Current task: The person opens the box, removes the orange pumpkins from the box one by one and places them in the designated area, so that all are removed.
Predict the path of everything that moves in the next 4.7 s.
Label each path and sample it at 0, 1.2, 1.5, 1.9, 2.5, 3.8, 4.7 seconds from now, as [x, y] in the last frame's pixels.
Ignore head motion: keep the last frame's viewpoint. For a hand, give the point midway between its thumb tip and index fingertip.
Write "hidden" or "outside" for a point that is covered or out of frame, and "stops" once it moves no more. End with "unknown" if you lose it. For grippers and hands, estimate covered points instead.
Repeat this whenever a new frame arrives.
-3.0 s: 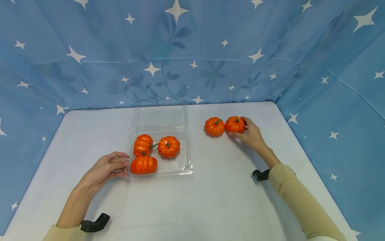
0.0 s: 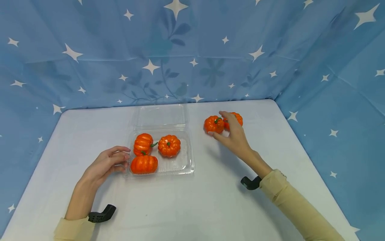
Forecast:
right hand: [218, 123] [180, 139] [177, 141] [176, 142] [172, 144] [169, 146] [176, 142]

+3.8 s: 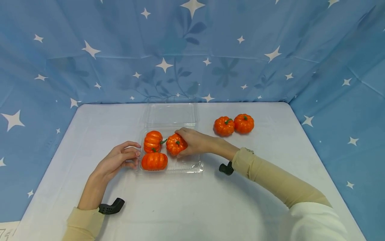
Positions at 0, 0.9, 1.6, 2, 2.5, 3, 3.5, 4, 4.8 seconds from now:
small orange pumpkin: [177, 145] [183, 141] [193, 139] [202, 138] [217, 138] [232, 139] [245, 140] [252, 141] [252, 139]
right hand: [179, 145] [185, 141] [195, 139] [205, 139] [219, 139] [235, 140] [248, 141] [256, 141] [256, 139]

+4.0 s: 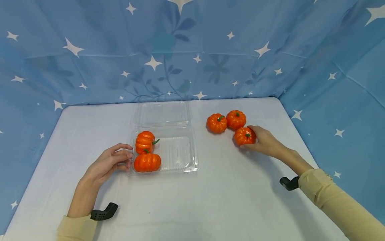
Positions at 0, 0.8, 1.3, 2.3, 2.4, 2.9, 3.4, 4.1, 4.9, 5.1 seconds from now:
right hand: [248, 137] [248, 135] [249, 134] [242, 127] [240, 128] [228, 129] [213, 131] [188, 136] [168, 148] [164, 151]

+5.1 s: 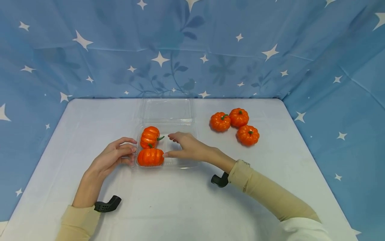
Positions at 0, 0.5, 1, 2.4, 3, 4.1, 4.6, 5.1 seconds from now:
small orange pumpkin: [150, 157] [150, 157] [151, 157] [153, 156] [155, 152] [166, 144] [178, 138] [197, 135]
right hand: [169, 147] [159, 154] [153, 159] [155, 155] [157, 152] [168, 145] [181, 139] [199, 136]

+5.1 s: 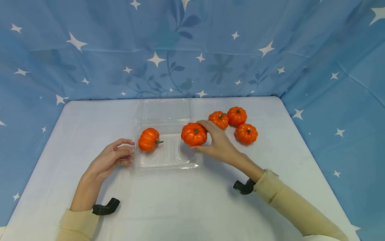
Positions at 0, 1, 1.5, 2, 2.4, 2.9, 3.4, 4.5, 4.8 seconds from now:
small orange pumpkin: [194, 135] [221, 137] [224, 138] stops
right hand: [197, 136] [225, 138] [228, 140] [228, 139] [228, 140] [228, 136] [213, 132] [173, 130] [163, 132]

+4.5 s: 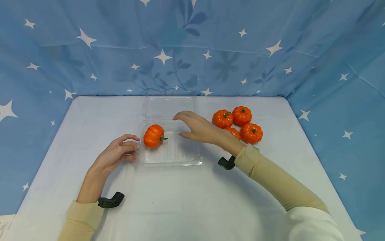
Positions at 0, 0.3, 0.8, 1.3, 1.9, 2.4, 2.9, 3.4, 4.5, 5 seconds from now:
small orange pumpkin: [154, 137] [154, 137] [154, 137] [153, 137] [153, 142] [153, 142] [153, 142] [154, 142] [156, 140] [164, 136]
right hand: [179, 127] [168, 129] [159, 131] [157, 133] [154, 140] [160, 139] [163, 141] [157, 142] [160, 140] [167, 135]

